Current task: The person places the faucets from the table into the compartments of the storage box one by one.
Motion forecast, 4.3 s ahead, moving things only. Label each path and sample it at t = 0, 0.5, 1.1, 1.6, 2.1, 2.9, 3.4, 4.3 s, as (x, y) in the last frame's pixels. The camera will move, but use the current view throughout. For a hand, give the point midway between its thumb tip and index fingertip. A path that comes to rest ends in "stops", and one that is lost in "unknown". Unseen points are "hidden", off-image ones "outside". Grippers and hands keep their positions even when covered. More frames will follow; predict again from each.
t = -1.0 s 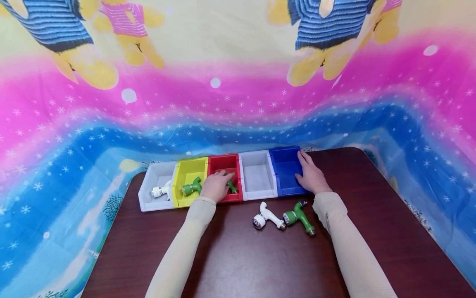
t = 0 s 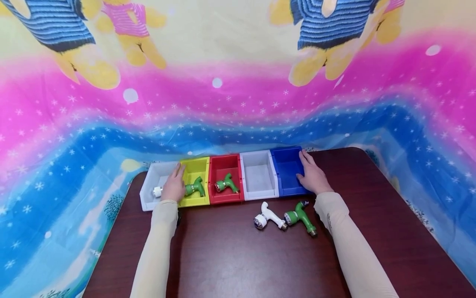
white faucet: (269, 215) (269, 215) (269, 215) (269, 215) (267, 215) (266, 215) (261, 200) (257, 169)
right hand: (302, 163) (302, 163) (296, 160) (268, 190) (268, 216) (266, 218) (259, 201) (256, 169)

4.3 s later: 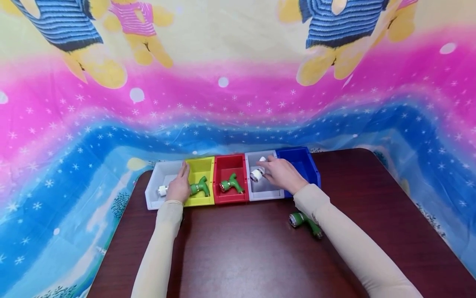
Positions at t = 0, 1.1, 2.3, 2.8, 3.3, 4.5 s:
right hand: (262, 169) (262, 170) (263, 179) stops

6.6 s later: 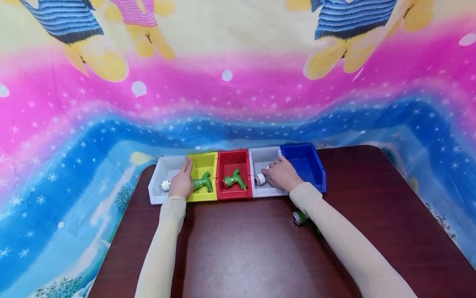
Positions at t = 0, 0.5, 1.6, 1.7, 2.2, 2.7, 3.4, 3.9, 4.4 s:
green faucet: (305, 216) (305, 216) (305, 216) (309, 215) (308, 214) (308, 214) (305, 202) (304, 188) (303, 175)
right hand: (267, 177) (273, 174) (306, 208) (305, 211) (307, 219) (308, 218) (304, 205) (303, 190) (303, 177)

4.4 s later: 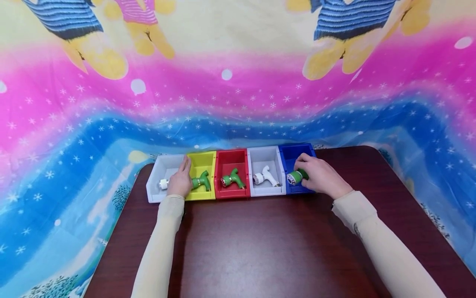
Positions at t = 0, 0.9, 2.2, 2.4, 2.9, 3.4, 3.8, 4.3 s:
green faucet: (301, 175) (299, 163) (300, 164) (300, 166) (300, 168) (300, 170) stops
right hand: (301, 176) (298, 162) (299, 163) (300, 164) (299, 166) (298, 169) stops

